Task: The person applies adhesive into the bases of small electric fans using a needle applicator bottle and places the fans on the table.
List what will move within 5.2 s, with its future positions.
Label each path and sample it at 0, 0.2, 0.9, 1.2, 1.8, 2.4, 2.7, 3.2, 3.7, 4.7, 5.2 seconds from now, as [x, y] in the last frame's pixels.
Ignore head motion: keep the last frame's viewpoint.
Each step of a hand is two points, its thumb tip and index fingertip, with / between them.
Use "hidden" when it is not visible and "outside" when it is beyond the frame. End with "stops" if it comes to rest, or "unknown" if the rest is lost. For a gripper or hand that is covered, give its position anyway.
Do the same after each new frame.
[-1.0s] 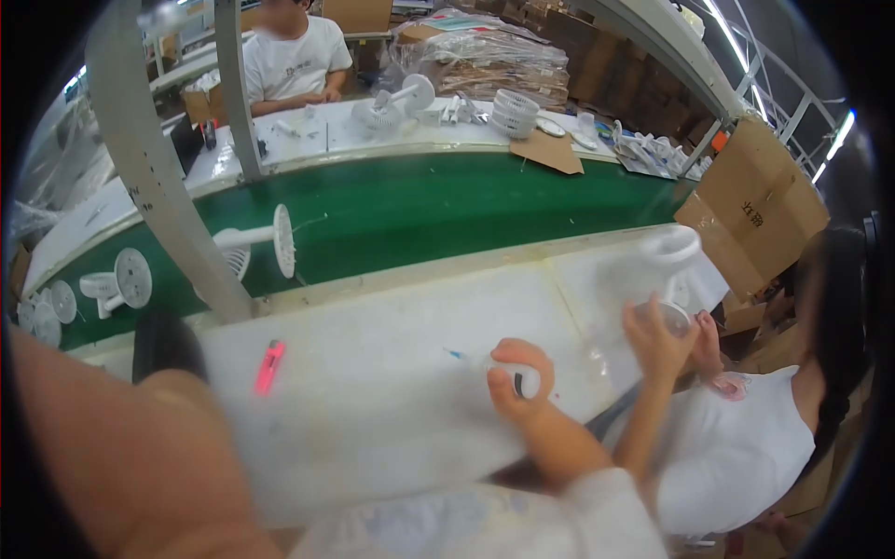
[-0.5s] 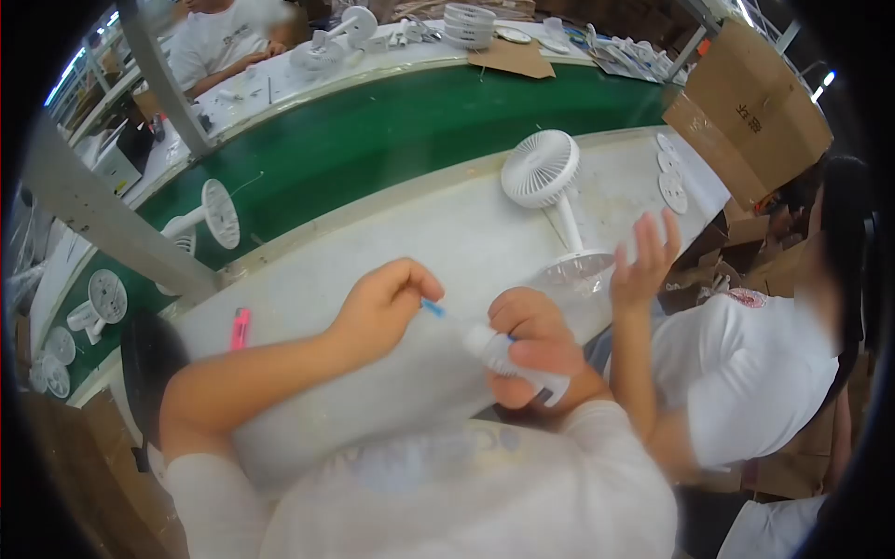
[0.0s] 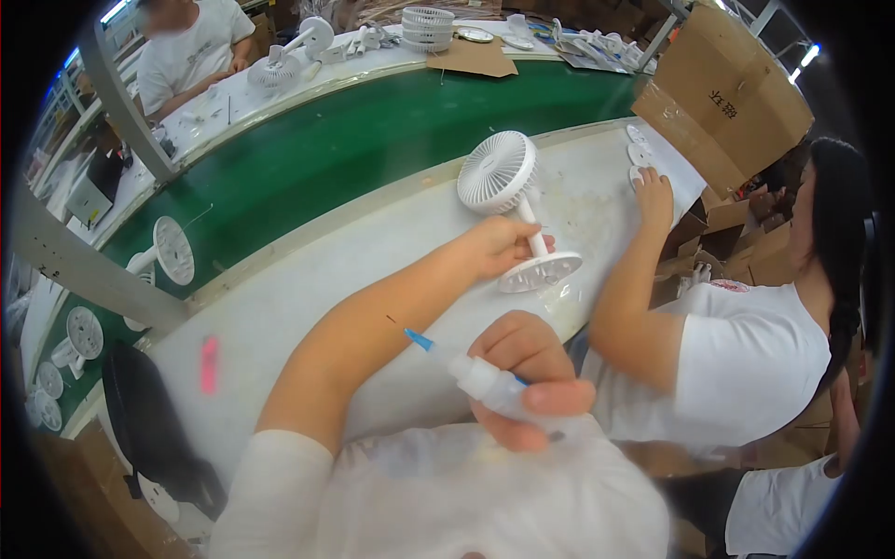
needle applicator glue bottle: [501, 391] [517, 379] [405, 320] [471, 300] [367, 304] [360, 246] [350, 240] [356, 234] [361, 228] [349, 306] [351, 303]
small white electric fan: [522, 212] [435, 223] [195, 363] [193, 362] [190, 263] [208, 256] [216, 253] [226, 245] [237, 240] [244, 247] [247, 243]
left hand: [535, 221]/[542, 231] [476, 207]/[507, 212] [324, 266]/[348, 268] [331, 266]/[350, 278] [257, 240]/[291, 249] unknown
right hand: [524, 451]/[537, 391] [559, 435]/[564, 373] [417, 296]/[405, 239] [483, 288]/[460, 238] [427, 350]/[399, 265] [398, 210]/[377, 202] [378, 196]/[366, 201] unknown

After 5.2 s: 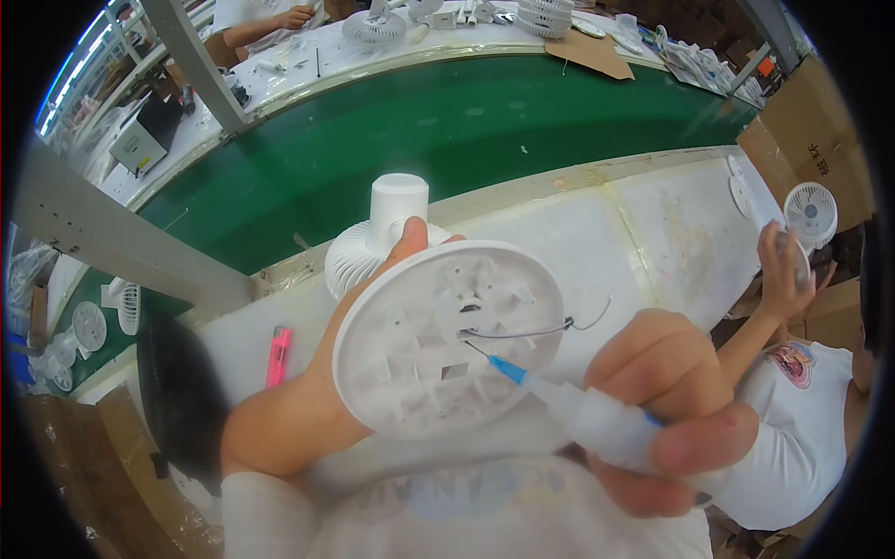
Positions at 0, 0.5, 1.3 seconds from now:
needle applicator glue bottle: [618, 429] [631, 426] [716, 466]
small white electric fan: [424, 292] [436, 289] [344, 182]
left hand: [404, 225]/[456, 247] [427, 232]/[473, 254] [333, 176]/[326, 170]
right hand: [641, 522]/[687, 438] [651, 507]/[689, 429] [732, 515]/[752, 465]

